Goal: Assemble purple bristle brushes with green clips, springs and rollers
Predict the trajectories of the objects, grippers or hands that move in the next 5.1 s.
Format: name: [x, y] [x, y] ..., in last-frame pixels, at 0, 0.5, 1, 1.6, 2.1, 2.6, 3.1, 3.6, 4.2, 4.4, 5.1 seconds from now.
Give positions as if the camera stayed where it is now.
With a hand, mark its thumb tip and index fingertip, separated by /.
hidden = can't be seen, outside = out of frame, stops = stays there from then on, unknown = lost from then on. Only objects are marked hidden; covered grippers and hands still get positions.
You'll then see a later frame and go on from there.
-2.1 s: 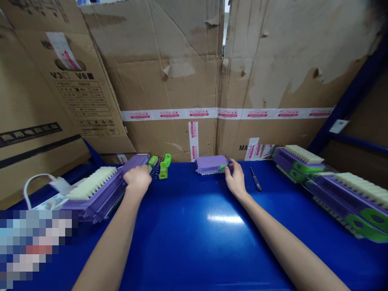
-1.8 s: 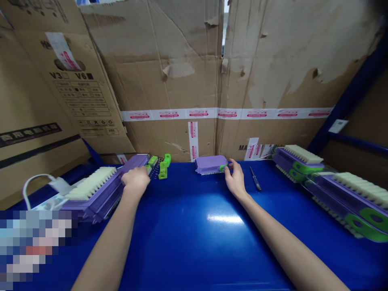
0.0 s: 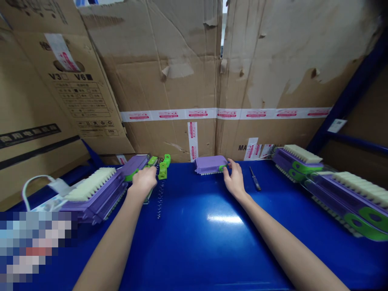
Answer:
flat green clip plate: hidden hidden hidden [191, 183] [191, 183] [191, 183] [192, 183] [192, 183] [204, 173] [205, 175] [205, 182]
metal coil spring: [161, 201] [161, 201] hidden hidden [168, 210] [202, 185] [217, 179] [229, 170] stops
left hand: [151, 183]/[154, 176] [145, 178]/[150, 173] [183, 178]/[188, 178] [174, 180]/[171, 177] [178, 188]/[180, 182] [194, 169]/[189, 176] [200, 173]/[200, 175] [194, 184]/[192, 181] [210, 174]/[210, 172] [213, 176]/[212, 173] [213, 175]/[212, 177]
right hand: [226, 168]/[226, 159] [226, 168]/[226, 159] [225, 168]/[226, 159] [221, 170]/[219, 161] [210, 186]/[206, 171] [209, 183]/[207, 166] [209, 177]/[205, 172] [216, 171]/[216, 168] [215, 170]/[217, 171] [214, 170]/[215, 168] [213, 173]/[214, 173]

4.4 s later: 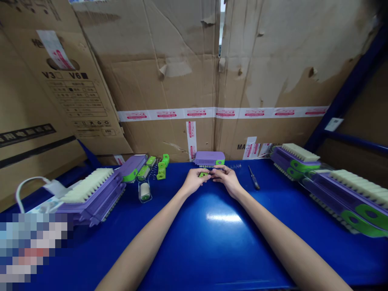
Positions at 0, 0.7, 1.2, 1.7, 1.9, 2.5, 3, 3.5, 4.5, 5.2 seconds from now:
metal coil spring: [227, 169] [229, 170] [226, 172] [221, 174] [220, 179] [221, 176] [220, 174] [219, 175] [216, 178] [214, 177]
right hand: [213, 170]/[214, 168] [212, 172]/[213, 173] [209, 178]/[208, 169] [208, 180]/[205, 171] [209, 179]/[206, 174] [207, 177]/[207, 173] [206, 177]/[206, 173] [207, 178]/[206, 174] [209, 179]/[205, 173] [208, 179]/[204, 171]

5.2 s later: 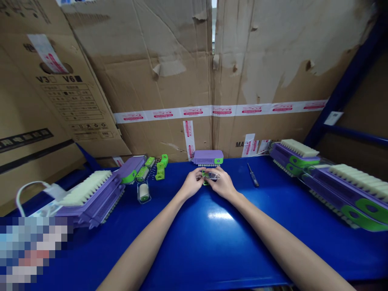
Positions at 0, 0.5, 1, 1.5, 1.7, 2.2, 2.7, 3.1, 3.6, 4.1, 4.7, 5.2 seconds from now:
metal coil spring: [213, 175] [213, 174] [212, 174] [210, 176] [211, 176] [214, 175] [207, 176] [210, 171] [206, 166] [207, 169] [207, 174] [208, 169]

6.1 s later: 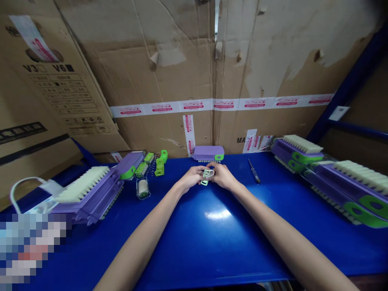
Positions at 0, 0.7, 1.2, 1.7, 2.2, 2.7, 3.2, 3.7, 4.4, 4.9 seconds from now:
purple bristle brush body: [209, 153] [209, 153] [209, 153] [209, 153] [209, 153] [209, 153] [223, 158] [224, 159] [225, 158] [222, 159]
flat green clip plate: [205, 177] [203, 172] [204, 172] [204, 169] [202, 169] [187, 164] [185, 165] [186, 169] [187, 168] [190, 169]
metal coil spring: [209, 172] [202, 170] [211, 172] [210, 167] [212, 159] [192, 156] [191, 156] [194, 160] [199, 160] [200, 165]
left hand: [206, 181]/[212, 170] [206, 180]/[207, 165] [207, 182]/[207, 164] [207, 176]/[203, 165] [207, 173]/[198, 166] [194, 165]/[181, 162] [192, 165]/[179, 163] [194, 169]/[180, 164] [189, 170]/[188, 163] [194, 173]/[192, 164]
right hand: [208, 178]/[205, 170] [206, 176]/[203, 164] [206, 174]/[202, 167] [206, 171]/[205, 161] [207, 167]/[209, 157] [218, 166]/[219, 152] [231, 156]/[236, 150] stops

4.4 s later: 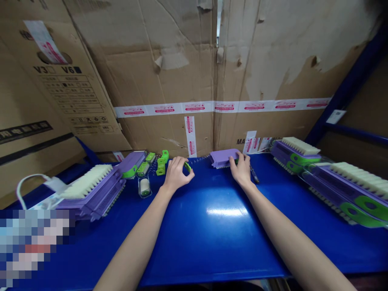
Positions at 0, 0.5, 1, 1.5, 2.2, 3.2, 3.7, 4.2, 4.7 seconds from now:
purple bristle brush body: [226, 158] [222, 160] [217, 162] [213, 163] [213, 163] [216, 161] stops
flat green clip plate: [188, 167] [191, 169] [196, 168] [199, 167] hidden hidden hidden hidden hidden
white roller in green holder: [144, 186] [144, 186] [144, 186] [144, 186] [144, 186] hidden hidden hidden [179, 168]
clear plastic roller cover: [145, 192] [145, 192] [145, 192] [145, 192] [145, 192] hidden hidden hidden [183, 165]
left hand: [190, 170]/[189, 162] [195, 172]/[193, 164] [202, 175]/[196, 161] [204, 176]/[195, 166] [202, 177]/[202, 168] unknown
right hand: [232, 157]/[236, 152] [229, 158]/[233, 153] [224, 160]/[227, 154] [220, 162]/[223, 155] [220, 161]/[224, 155] [223, 160]/[228, 155] stops

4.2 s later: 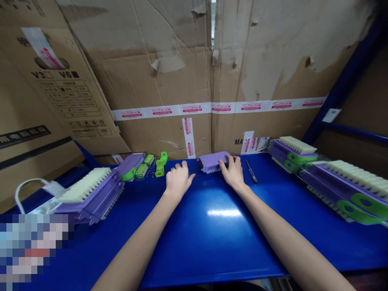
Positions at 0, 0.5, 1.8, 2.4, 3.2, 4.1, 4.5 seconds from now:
white roller in green holder: hidden [177, 169] hidden [187, 164] [191, 167] stops
clear plastic roller cover: hidden [181, 167] hidden hidden [171, 169] stops
left hand: [192, 173]/[184, 167] [180, 157]/[183, 163] [184, 160]/[178, 160] [190, 164]/[187, 158] [192, 168]/[191, 157] [193, 171]/[192, 158] [196, 170]/[192, 157]
right hand: [221, 160]/[225, 155] [221, 161]/[225, 155] [217, 167]/[225, 152] stops

